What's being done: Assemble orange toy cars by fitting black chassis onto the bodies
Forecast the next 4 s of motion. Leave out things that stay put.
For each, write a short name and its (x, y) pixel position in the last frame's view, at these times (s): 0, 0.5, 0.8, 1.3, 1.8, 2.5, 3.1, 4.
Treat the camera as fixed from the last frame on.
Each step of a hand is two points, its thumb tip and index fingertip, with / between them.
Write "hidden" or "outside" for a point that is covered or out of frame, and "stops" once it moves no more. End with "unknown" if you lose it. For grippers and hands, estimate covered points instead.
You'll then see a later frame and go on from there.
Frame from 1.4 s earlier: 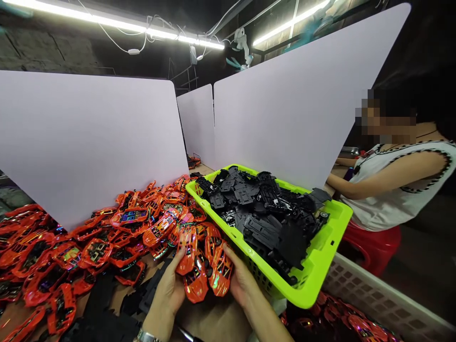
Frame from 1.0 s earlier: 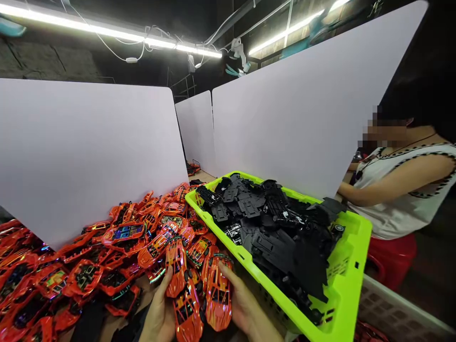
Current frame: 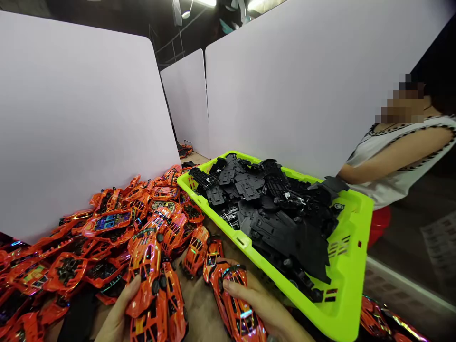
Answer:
bunch of orange toy cars: (189, 294) (201, 287) (197, 306) hidden outside hidden hidden hidden
left hand: (155, 278)/(159, 264) (185, 260)/(188, 254) (177, 285)/(177, 261) unknown
right hand: (225, 282)/(217, 262) (221, 269)/(210, 270) (220, 302)/(208, 251) unknown

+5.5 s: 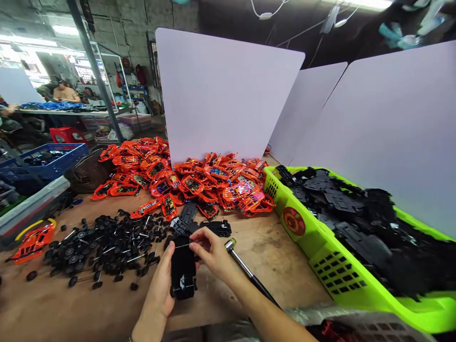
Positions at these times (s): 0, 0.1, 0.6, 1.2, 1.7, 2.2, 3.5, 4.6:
black car chassis: (182, 269) (191, 261) (186, 250) (214, 263) (218, 262) (210, 259) (213, 279) (203, 283)
orange car body: hidden hidden (207, 176) (259, 251) (231, 257) (222, 256) (216, 284) (205, 286)
axle with black wheels: (183, 246) (190, 242) (185, 234) (212, 246) hidden hidden hidden hidden
left hand: (181, 240)/(187, 240) (184, 238)/(190, 236) (177, 235)/(189, 231) (202, 244)/(215, 240) (203, 244)/(217, 235) (214, 247)/(209, 238) (219, 288)/(215, 280) (209, 295)/(202, 280)
right hand: (190, 245)/(191, 240) (195, 240)/(197, 236) (202, 176)/(198, 173) (257, 249)/(260, 237) (229, 264)/(224, 241) (220, 272)/(216, 247) (219, 287)/(217, 267) (228, 284)/(228, 262)

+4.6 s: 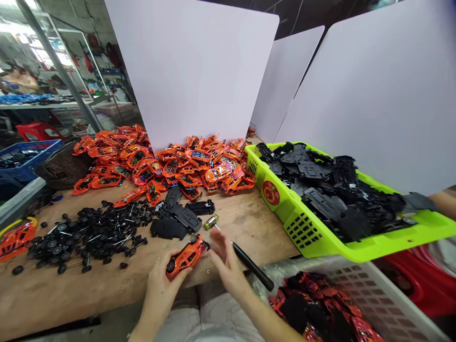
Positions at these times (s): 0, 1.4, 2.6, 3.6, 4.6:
black car chassis: (185, 256) (185, 251) (208, 253) (207, 244) (179, 260)
orange car body: (187, 257) (186, 254) (210, 260) (209, 252) (180, 263)
small hammer with black handle: (239, 252) (239, 252) (234, 242) (262, 255) (232, 255)
left hand: (189, 264)/(184, 253) (188, 260)/(182, 245) (201, 262)/(201, 246) (206, 254)/(206, 242) (176, 265)/(174, 264)
right hand: (204, 252)/(206, 234) (193, 256)/(188, 247) (240, 251)/(227, 230) (250, 260)/(242, 239) (200, 260)/(193, 240)

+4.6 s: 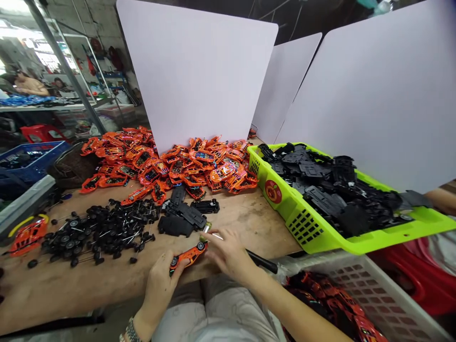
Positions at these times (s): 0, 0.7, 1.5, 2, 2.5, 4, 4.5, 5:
black car chassis: (187, 255) (193, 241) (210, 243) hidden hidden hidden hidden hidden
orange car body: (189, 257) (196, 243) (212, 245) (253, 213) (259, 213) stops
black car chassis: hidden hidden hidden (181, 220) (183, 220) (171, 245) (181, 241) (180, 231)
axle with black wheels: hidden hidden hidden hidden hidden (170, 228) (178, 224) (178, 217)
left hand: (185, 259)/(183, 259) (195, 248)/(193, 241) (210, 244)/(211, 242) (193, 213)/(186, 205) (185, 206)/(182, 203) (163, 229)/(162, 225) (175, 225)/(179, 221) (170, 217)/(180, 214)
right hand: (208, 255)/(201, 236) (208, 236)/(207, 212) (210, 244)/(210, 239) (258, 199)/(255, 197) (190, 214)/(189, 209) (180, 230)/(175, 226) (184, 210)/(185, 204) (199, 187)/(194, 180)

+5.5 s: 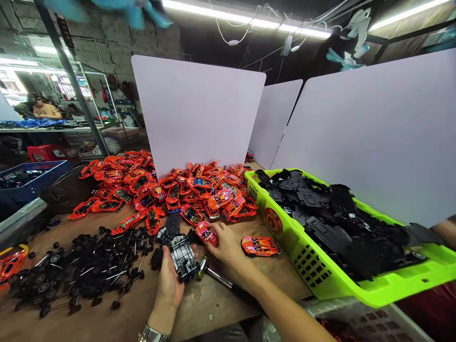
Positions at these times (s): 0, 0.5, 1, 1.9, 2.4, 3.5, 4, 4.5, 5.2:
black car chassis: (183, 258) (192, 252) (189, 261) (196, 289) (182, 289) (176, 290) (181, 302) (184, 301) (175, 297)
orange car body: (207, 234) (201, 248) (198, 257) (202, 290) (183, 296) (177, 285) (183, 308) (185, 307) (175, 303)
left hand: (169, 245)/(182, 236) (177, 239)/(190, 229) unknown
right hand: (206, 242)/(205, 226) (198, 250)/(195, 232) (193, 267)/(194, 244) (202, 270)/(200, 262) (186, 298)/(185, 281) (186, 283)/(184, 278) (188, 303)/(184, 280) (187, 301)/(188, 295) (187, 306)/(179, 296)

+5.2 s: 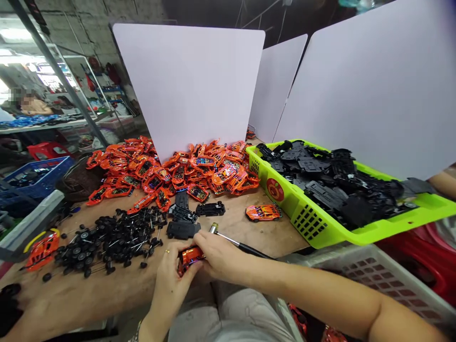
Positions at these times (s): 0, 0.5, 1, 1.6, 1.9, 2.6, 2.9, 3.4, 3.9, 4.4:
small hammer with black handle: (241, 246) (241, 246) (241, 245) (246, 252) (252, 253) (242, 239) (238, 241) (245, 244) stops
black car chassis: (190, 255) (171, 275) (211, 254) (212, 245) (212, 242) (212, 243) (202, 249) (202, 252) (199, 250) (212, 249)
orange car body: (191, 258) (172, 271) (212, 260) hidden hidden (214, 249) (203, 252) (202, 254) (201, 251) (214, 251)
left hand: (198, 260)/(190, 250) (169, 273)/(165, 263) (205, 264)/(207, 249) (212, 253)/(215, 243) (212, 253)/(214, 243) (208, 251)/(208, 241) (200, 251)/(200, 249) (201, 252)/(201, 250) (205, 257)/(199, 251) (214, 256)/(211, 246)
right hand: (201, 260)/(194, 254) (178, 285)/(177, 261) (232, 254)/(222, 237) (242, 248)/(229, 233) (248, 250)/(238, 234) (236, 238)/(225, 224) (221, 238)/(212, 224) (201, 263)/(203, 248) (216, 247)/(209, 230) (222, 242)/(214, 228)

